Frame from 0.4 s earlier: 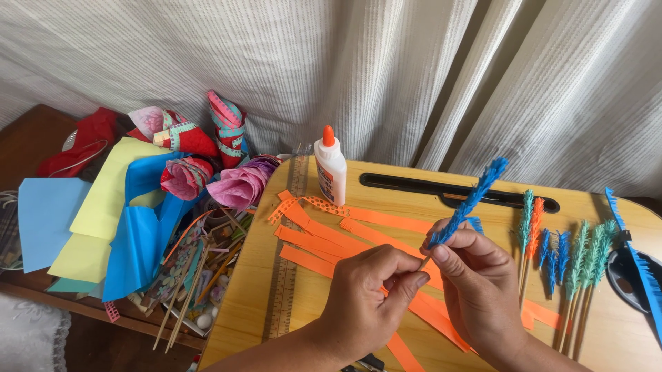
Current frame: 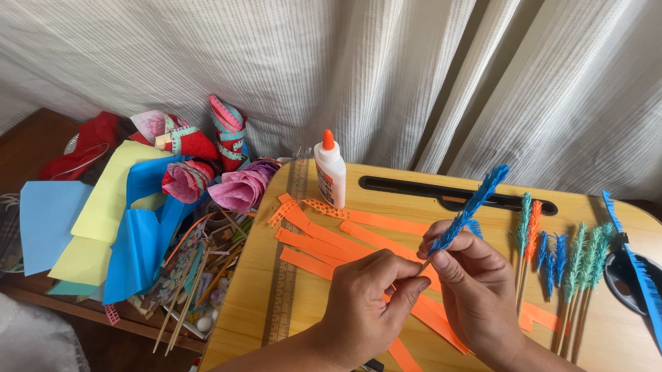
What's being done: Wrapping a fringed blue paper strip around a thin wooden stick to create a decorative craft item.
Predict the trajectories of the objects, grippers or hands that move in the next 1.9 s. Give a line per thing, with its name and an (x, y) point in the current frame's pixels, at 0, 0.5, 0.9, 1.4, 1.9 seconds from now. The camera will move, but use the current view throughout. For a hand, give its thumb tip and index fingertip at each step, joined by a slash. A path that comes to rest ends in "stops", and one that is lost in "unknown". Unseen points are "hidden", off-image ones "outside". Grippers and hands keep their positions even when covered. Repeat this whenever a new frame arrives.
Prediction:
wooden stick wrapped in blue fringed paper: (463, 217) (464, 212) (469, 206) (476, 205) (460, 196)
right hand: (435, 258)/(436, 250) (435, 255)/(436, 244) (448, 243)/(436, 236) (447, 249)/(447, 238) (450, 246)/(439, 226)

